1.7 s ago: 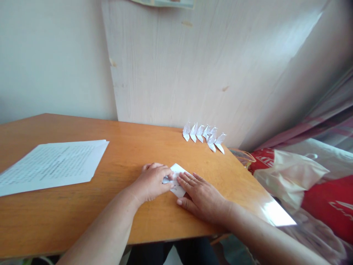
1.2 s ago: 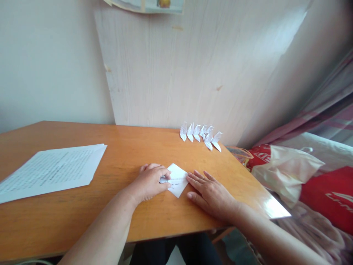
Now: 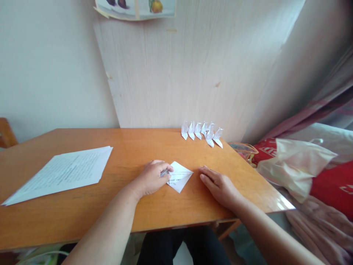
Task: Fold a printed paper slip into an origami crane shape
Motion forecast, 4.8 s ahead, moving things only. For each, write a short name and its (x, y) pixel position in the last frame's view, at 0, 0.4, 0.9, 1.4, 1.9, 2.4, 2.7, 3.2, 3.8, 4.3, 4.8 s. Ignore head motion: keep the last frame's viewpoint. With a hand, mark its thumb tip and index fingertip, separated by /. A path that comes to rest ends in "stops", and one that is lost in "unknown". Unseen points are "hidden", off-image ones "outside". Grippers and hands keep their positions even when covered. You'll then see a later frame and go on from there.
folded printed paper slip: (178, 177) (176, 176) (178, 182) (182, 205) (188, 186) (183, 189) (184, 190) (183, 189) (181, 187) (182, 187) (185, 186)
left hand: (169, 176)/(173, 172) (163, 167)/(168, 167) (167, 174)/(172, 173) (177, 183)/(179, 183) (166, 157)/(173, 163) (173, 179)/(176, 180) (172, 187)/(178, 189) (171, 198)/(176, 193) (172, 193)/(176, 198) (184, 189)/(175, 197) (182, 188)/(174, 196)
right hand: (202, 177)/(198, 170) (197, 188)/(191, 174) (185, 221)/(181, 186) (195, 226)/(186, 214) (195, 172)/(198, 182) (195, 174)/(191, 170) (201, 193)/(192, 187) (194, 211)/(190, 195) (193, 196)/(194, 201) (188, 186)/(195, 194) (206, 180)/(205, 185)

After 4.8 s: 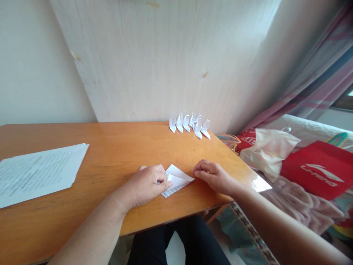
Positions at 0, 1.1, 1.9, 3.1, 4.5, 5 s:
right hand: (196, 172)/(195, 177) (191, 179)/(193, 182) stops

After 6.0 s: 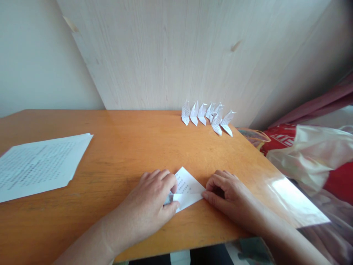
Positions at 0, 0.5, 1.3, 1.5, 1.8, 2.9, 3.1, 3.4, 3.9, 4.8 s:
left hand: (173, 202)/(174, 197) (175, 202)/(179, 193) (177, 204)/(198, 205) (177, 203)/(197, 204) (177, 204)/(196, 206) (179, 203)/(195, 207) (180, 202)/(196, 204) (187, 205)/(195, 207) (182, 202)/(194, 186) (179, 202)/(194, 188)
right hand: (207, 193)/(211, 196) (207, 193)/(211, 196) (208, 191)/(212, 194) (210, 190)/(211, 194) (210, 185)/(209, 191) (205, 228)/(195, 199) (199, 228)/(193, 199) (196, 231)/(191, 200) (189, 239)/(188, 203) outside/(179, 211)

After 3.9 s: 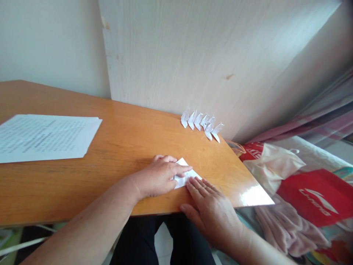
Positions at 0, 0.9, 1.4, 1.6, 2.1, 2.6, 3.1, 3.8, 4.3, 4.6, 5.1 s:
left hand: (182, 181)/(192, 171) (180, 181)/(191, 173) (183, 181)/(190, 174) (182, 182)/(190, 175) (178, 183)/(191, 175) (179, 182)/(189, 176) (179, 184)/(188, 176) (180, 184)/(187, 176) (173, 177)/(184, 169) (171, 169)/(178, 166) (174, 183)/(183, 175)
right hand: (185, 207)/(185, 184) (174, 229)/(179, 187) (177, 231)/(178, 189) (175, 236)/(178, 189) (175, 252)/(178, 190) (172, 246)/(173, 192) (171, 251)/(174, 192) (175, 239)/(175, 192) (174, 240)/(175, 192) (172, 235)/(174, 192) (180, 207)/(177, 199)

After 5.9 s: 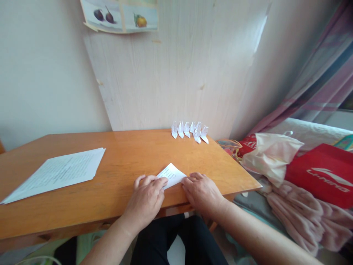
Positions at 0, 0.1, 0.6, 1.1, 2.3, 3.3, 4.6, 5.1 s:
folded printed paper slip: (170, 177) (169, 177) (170, 175) (175, 183) (173, 184) stops
left hand: (160, 189)/(169, 185) (161, 189)/(169, 184) (172, 196)/(172, 185) (167, 187)/(170, 180) (167, 196)/(172, 183) (166, 198)/(171, 183) (162, 201)/(174, 187) (163, 200)/(175, 186)
right hand: (186, 187)/(186, 190) (189, 185)/(189, 187) (187, 192)/(183, 182) (164, 241)/(161, 210) (187, 184)/(181, 182) (177, 177)/(181, 180) stops

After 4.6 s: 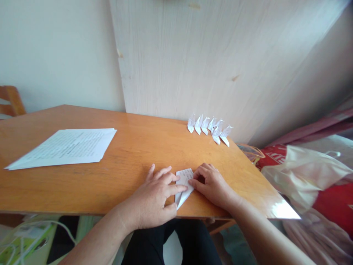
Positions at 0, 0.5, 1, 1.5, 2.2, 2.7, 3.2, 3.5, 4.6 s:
left hand: (172, 206)/(188, 192) (173, 205)/(190, 191) (180, 194)/(189, 192) (182, 192)/(190, 192) stops
right hand: (192, 180)/(198, 182) (192, 181)/(197, 183) (192, 181)/(197, 182) (192, 180)/(197, 182) (193, 179)/(198, 181) (201, 179)/(195, 176) (195, 215)/(180, 200) (193, 216)/(178, 202) (190, 221)/(177, 203)

